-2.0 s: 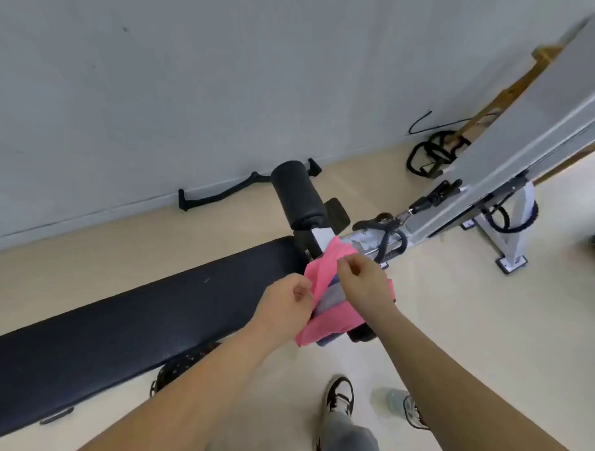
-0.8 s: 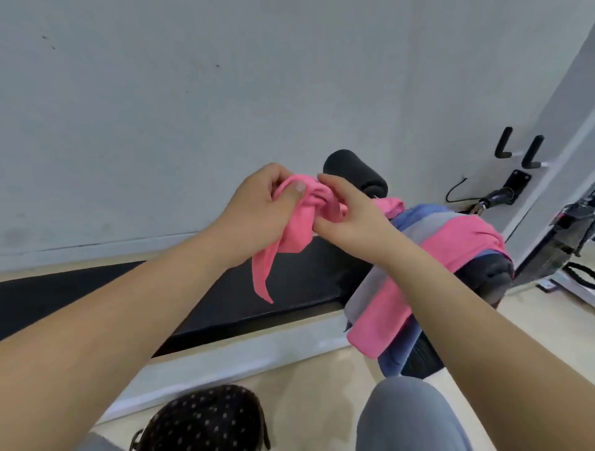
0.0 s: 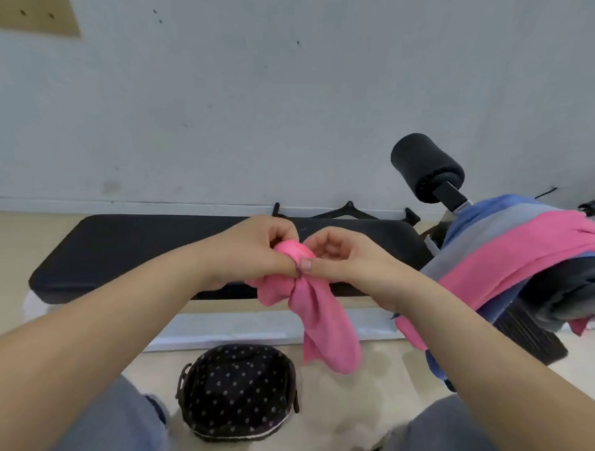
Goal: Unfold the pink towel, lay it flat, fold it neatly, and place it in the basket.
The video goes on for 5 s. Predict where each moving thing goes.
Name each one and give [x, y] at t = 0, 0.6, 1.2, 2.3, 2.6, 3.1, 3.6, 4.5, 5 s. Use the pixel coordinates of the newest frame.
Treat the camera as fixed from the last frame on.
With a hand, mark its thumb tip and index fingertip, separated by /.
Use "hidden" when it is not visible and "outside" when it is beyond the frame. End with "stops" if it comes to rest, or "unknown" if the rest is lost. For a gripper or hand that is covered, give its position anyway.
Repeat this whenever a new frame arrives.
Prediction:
pink towel: [311, 298] [250, 268] [250, 264] [257, 238] [263, 242] [273, 242] [283, 236] [245, 249] [263, 263]
left hand: [299, 275]/[292, 263] [250, 247]/[242, 240] [185, 210]/[176, 218] [153, 208]/[158, 205] [179, 204]/[170, 194] [178, 268]/[145, 274] [153, 227]/[149, 228] [127, 269]/[103, 281] [190, 241]/[185, 231]
right hand: [300, 264]/[305, 258] [259, 253]/[281, 250] [317, 271]/[318, 272] [356, 218]/[359, 213] [320, 215]/[318, 197] [256, 269]/[263, 244] [276, 235]/[281, 252] [222, 275]/[240, 286] [233, 243]/[238, 233]

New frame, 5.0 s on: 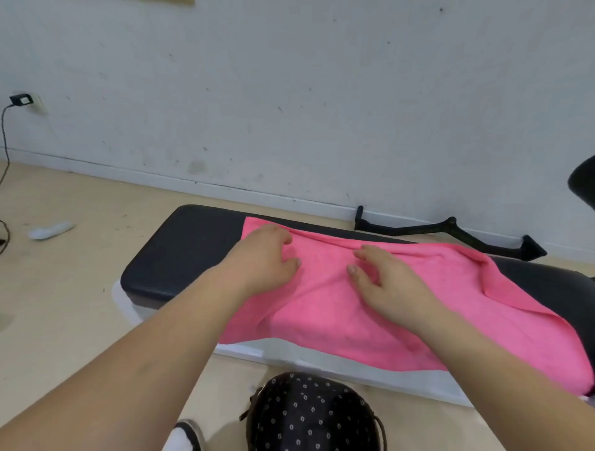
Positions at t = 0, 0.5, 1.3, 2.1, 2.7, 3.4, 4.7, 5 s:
pink towel: [390, 307] [367, 294] [360, 290] [360, 277] [446, 314] [501, 317] [362, 291] [367, 290]
left hand: [297, 258]/[289, 241] [313, 243]/[298, 218] [328, 269]/[322, 241] [454, 308]/[446, 278] [507, 214]/[506, 230] [561, 224]/[562, 227] [304, 241]/[302, 235] [306, 272]/[292, 265]
right hand: [351, 271]/[354, 254] [339, 236]/[348, 220] [346, 227]/[348, 219] [532, 317]/[535, 312] [548, 311]/[546, 333] outside [417, 259]/[414, 252] [439, 276]/[440, 272]

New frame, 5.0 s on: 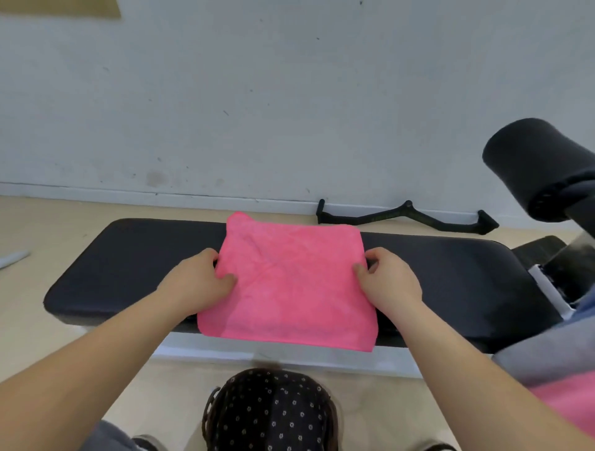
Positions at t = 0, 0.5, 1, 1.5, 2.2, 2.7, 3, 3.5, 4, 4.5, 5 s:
pink towel: [292, 284] [323, 292] [302, 294] [292, 298] [295, 299] [293, 300] [286, 301] [285, 298] [286, 289] [266, 293] [279, 330]
left hand: [231, 273]/[219, 268] [261, 263]/[261, 250] [232, 282]/[222, 274] [239, 293]/[217, 289] [238, 291]/[225, 281] [238, 292]/[221, 291] [228, 289]/[218, 282] [214, 290]/[190, 284] [213, 286]/[214, 274] [183, 277]/[185, 268] [208, 283]/[190, 288]
right hand: [358, 262]/[362, 258] [408, 305]/[388, 294] [337, 281]/[344, 261] [283, 226]/[288, 220] [278, 227]/[283, 228] [289, 216]/[288, 217] [282, 219]/[282, 220] [284, 217]/[291, 227] [306, 215]/[306, 214] [376, 232]/[351, 229] [379, 262]/[376, 268]

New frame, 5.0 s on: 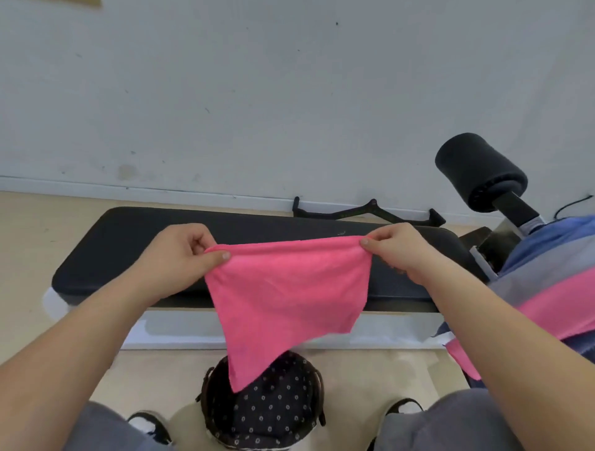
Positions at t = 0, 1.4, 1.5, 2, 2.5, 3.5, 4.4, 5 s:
pink towel: [286, 293] [295, 257] [294, 259] [292, 254] [299, 269] [297, 269] [292, 262] [266, 263]
left hand: [227, 256]/[213, 260] [249, 314]/[267, 262] [247, 314]/[262, 269] [197, 281]/[228, 256] [214, 278]/[225, 289] [234, 234]/[236, 241] [251, 241]/[242, 244] [222, 230]/[223, 225]
right hand: [362, 239]/[359, 244] [296, 320]/[294, 257] [298, 316]/[294, 258] [348, 305]/[329, 279] [392, 299]/[389, 299] [360, 247]/[353, 250] [308, 281]/[311, 249] [306, 266]/[306, 245]

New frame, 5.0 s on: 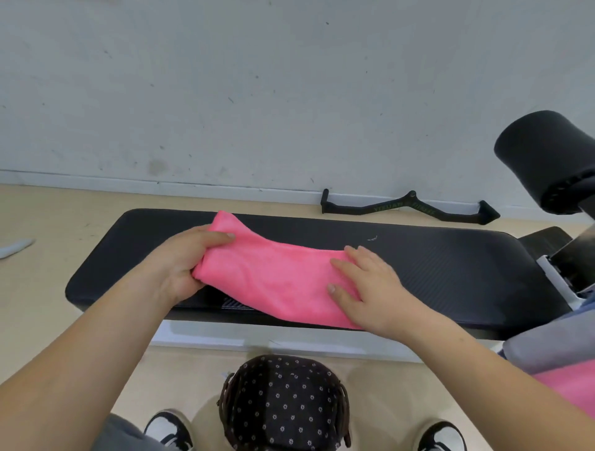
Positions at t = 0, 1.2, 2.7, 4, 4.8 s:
pink towel: [284, 277] [330, 280] [353, 279] [294, 355] [275, 421]
left hand: [234, 239]/[236, 232] [310, 260]/[296, 246] [351, 270]/[345, 259] [296, 344]/[296, 311] [256, 392]/[258, 382]
right hand: [330, 283]/[332, 255] [356, 261]/[365, 271] [364, 289]/[348, 287] [297, 359]/[302, 356] [295, 437]/[287, 433]

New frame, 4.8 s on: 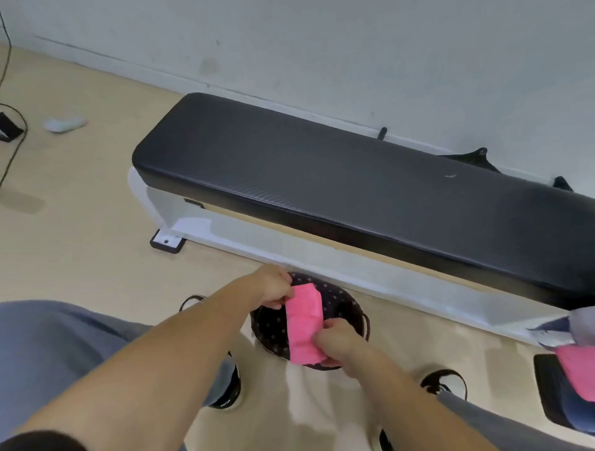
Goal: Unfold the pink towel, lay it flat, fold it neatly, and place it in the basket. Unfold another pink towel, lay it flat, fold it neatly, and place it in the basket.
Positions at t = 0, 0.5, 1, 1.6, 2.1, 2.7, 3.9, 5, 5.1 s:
pink towel: [305, 323] [285, 300] [281, 298] [286, 316] stops
pink towel: [578, 369] [578, 369] [578, 369] [578, 369] [578, 369] outside outside [353, 279] [353, 279]
left hand: [291, 296]/[293, 289] [269, 282]/[274, 287] [276, 331]/[278, 326] [355, 292]/[367, 295] outside outside outside [368, 230]/[375, 237] [360, 236]/[364, 246]
right hand: [321, 340]/[312, 336] [287, 320]/[289, 319] [302, 316]/[298, 321] [381, 281]/[377, 287] outside outside outside [385, 236]/[391, 241] [381, 243]/[385, 250]

